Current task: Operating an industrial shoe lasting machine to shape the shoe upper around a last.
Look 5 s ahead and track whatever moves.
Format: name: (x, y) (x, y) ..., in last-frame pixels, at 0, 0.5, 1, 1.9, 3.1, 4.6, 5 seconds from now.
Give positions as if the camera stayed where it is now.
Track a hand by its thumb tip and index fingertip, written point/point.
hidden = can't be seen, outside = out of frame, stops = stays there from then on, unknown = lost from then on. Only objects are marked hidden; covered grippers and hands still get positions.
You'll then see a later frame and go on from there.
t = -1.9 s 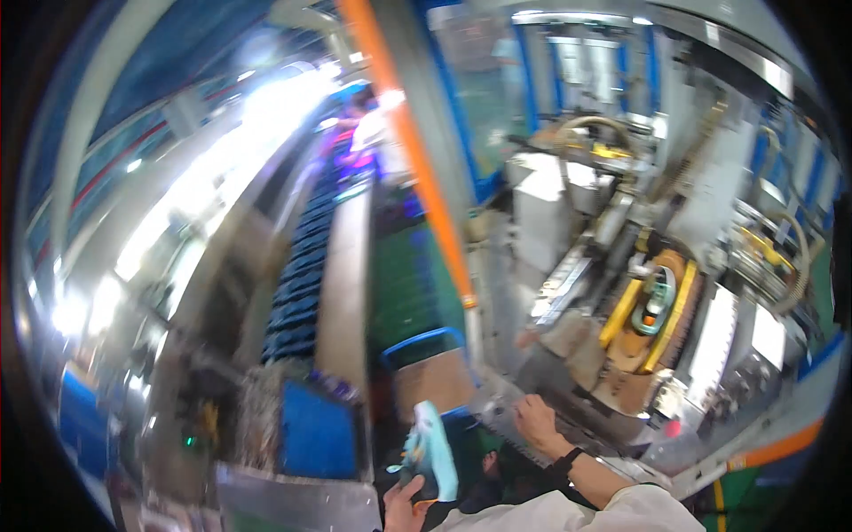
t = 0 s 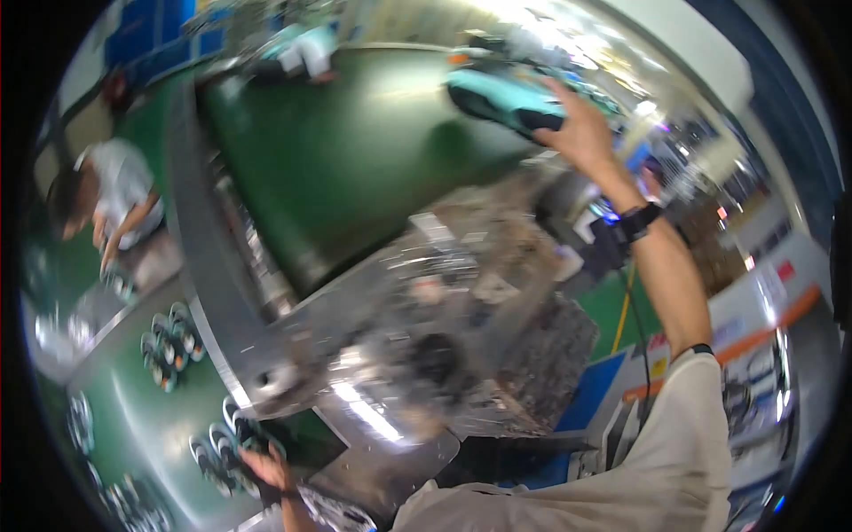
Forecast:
mint and black sneaker: (249, 428) hidden hidden hidden hidden (249, 466) (249, 466)
mint and black sneaker: (506, 96) (608, 385) (668, 473) outside (649, 503) hidden hidden
mint and black sneaker: hidden hidden (709, 530) (667, 504) (673, 493) (540, 527) (302, 482)
left hand: (271, 442)/(243, 444) (583, 392)/(607, 406) (666, 489)/(671, 472) (647, 506)/(650, 495) (620, 480)/(612, 478) (477, 517)/(470, 512) (294, 460)/(282, 456)
right hand: (542, 135)/(551, 82) (682, 362)/(702, 348) (667, 501)/(681, 490) outside (571, 496)/(577, 492) (677, 491)/(679, 486) (668, 396)/(673, 389)

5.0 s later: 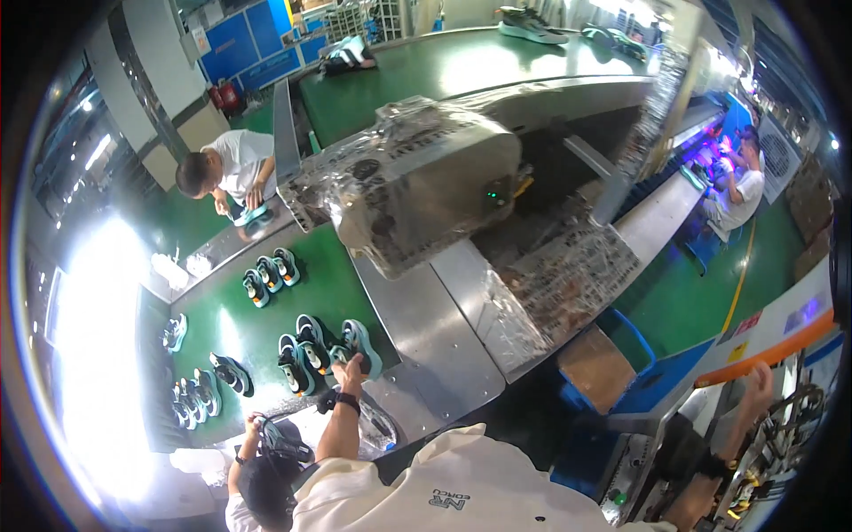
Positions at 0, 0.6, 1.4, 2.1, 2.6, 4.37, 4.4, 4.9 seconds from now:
mint and black sneaker: (346, 56) (346, 56) (412, 21) (589, 271) (590, 255) hidden hidden (704, 530)
mint and black sneaker: hidden hidden hidden hidden hidden (701, 522) (701, 523) (699, 467)
left hand: (366, 350)/(359, 348) (273, 124)/(270, 117) (417, 10)/outside (568, 251)/(548, 233) (566, 278)/(554, 241) (697, 526)/(703, 513) (698, 526)/(702, 516) (695, 468)/(697, 453)
right hand: (749, 373)/(756, 366) (645, 256)/(648, 271) (625, 249)/(631, 244) (591, 309)/(620, 271) (597, 279)/(608, 242) unknown

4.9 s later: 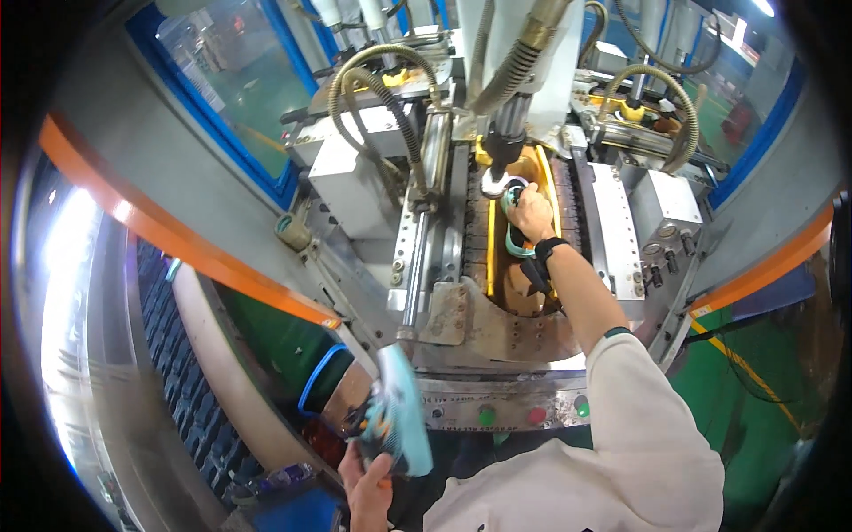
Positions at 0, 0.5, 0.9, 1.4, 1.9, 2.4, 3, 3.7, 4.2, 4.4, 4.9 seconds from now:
mint and black sneaker: (393, 415) (399, 517) outside outside outside hidden hidden hidden hidden hidden hidden
left hand: (387, 453)/(375, 425) (417, 520)/(406, 509) outside outside outside unknown
right hand: (517, 204)/(530, 192) (460, 391)/(454, 386) (455, 387)/(447, 385) (243, 504)/(235, 501) (231, 463)/(226, 453) (235, 487)/(231, 478) (242, 514)/(238, 504) (236, 511)/(236, 504) outside outside outside

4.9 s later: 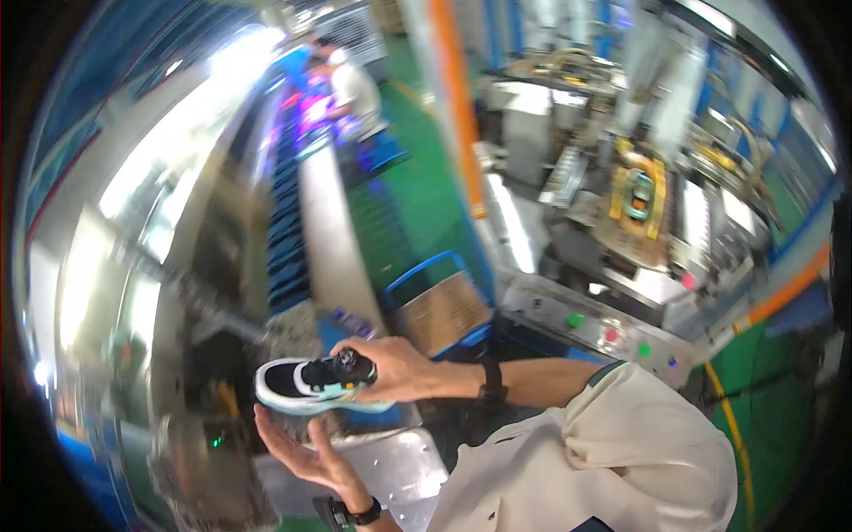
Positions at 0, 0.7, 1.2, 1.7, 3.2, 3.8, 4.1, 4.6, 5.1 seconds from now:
mint and black sneaker: (319, 383) (721, 249) (728, 246) (640, 201) hidden hidden hidden hidden hidden
mint and black sneaker: (639, 196) (639, 196) (628, 194) (557, 250) outside outside outside stops
mint and black sneaker: (119, 309) (119, 309) (119, 309) (119, 309) (119, 309) (119, 365) (114, 353) (161, 322) (359, 281)
left hand: (316, 414)/(268, 402) (643, 205)/(619, 195) (634, 204)/(623, 198) (547, 275)/(535, 265) outside (382, 529)/outside outside (235, 425)/(240, 390) (342, 288)/(358, 267)
right hand: (357, 393)/(339, 350) (725, 271)/(738, 253) (739, 247)/(749, 239) (641, 189)/(652, 185) (175, 308)/(152, 307) (129, 370)/(108, 379) (118, 370)/(107, 351) (164, 322)/(168, 304) (418, 335)/(408, 255)

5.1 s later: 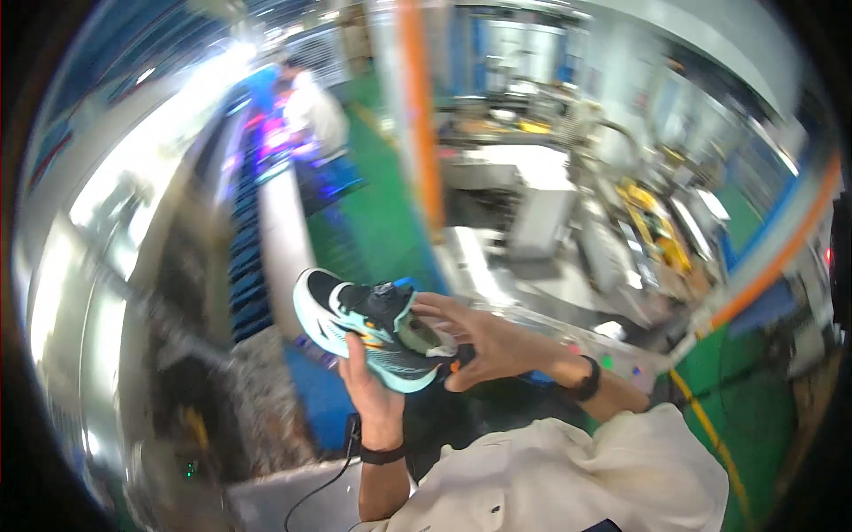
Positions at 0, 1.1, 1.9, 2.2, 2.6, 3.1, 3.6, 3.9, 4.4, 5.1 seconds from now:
mint and black sneaker: (373, 329) (700, 256) (616, 224) (616, 224) (616, 224) hidden hidden hidden hidden hidden
mint and black sneaker: hidden (612, 226) (448, 377) (483, 402) (424, 493) outside hidden hidden hidden hidden
left hand: (351, 336)/(363, 311) (613, 234)/(606, 232) (480, 387)/(465, 384) (507, 413)/(498, 408) (438, 504)/(435, 503) outside outside unknown
right hand: (446, 382)/(424, 300) (708, 262)/(719, 258) (594, 245)/(598, 230) (538, 338)/(532, 331) (515, 317)/(510, 310) (300, 315)/(300, 305) (297, 309)/(312, 304) (292, 329)/(307, 327) (274, 359)/(277, 352) (313, 419)/(281, 379)

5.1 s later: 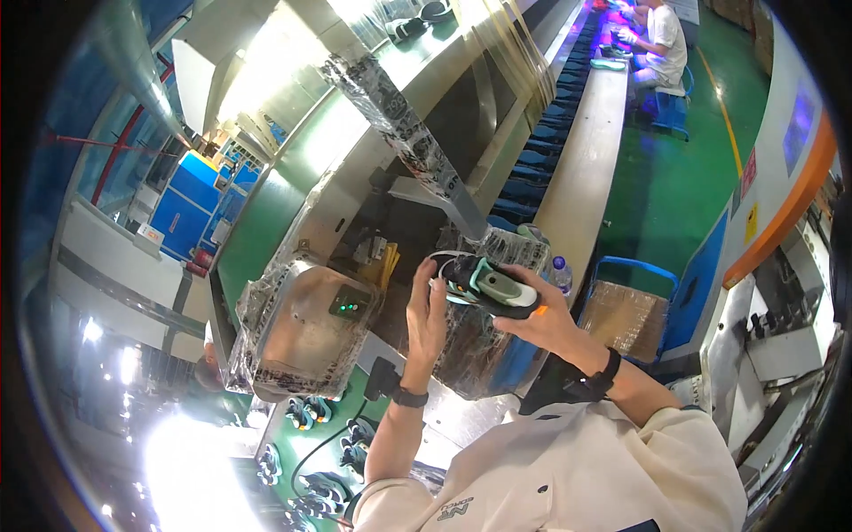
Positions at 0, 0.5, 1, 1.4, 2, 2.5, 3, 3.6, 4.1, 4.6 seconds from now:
mint and black sneaker: (486, 285) (462, 280) (482, 273) (702, 399) hidden hidden (800, 406) (799, 423) hidden hidden
mint and black sneaker: hidden hidden (803, 417) (803, 417) (806, 413) (788, 447) (691, 397) (555, 461) (397, 430) (384, 429)
left hand: (440, 280)/(429, 262) (469, 319)/(437, 286) (449, 312)/(433, 285) (679, 418)/(688, 393) (797, 426)/(802, 389) (780, 446)/(779, 442) (658, 428)/(656, 405) (542, 475)/(543, 467) (400, 433)/(399, 434) (382, 436)/(379, 440)
right hand: (498, 325)/(506, 271) (475, 303)/(476, 265) (499, 311)/(517, 269) (694, 447)/(736, 412) unknown

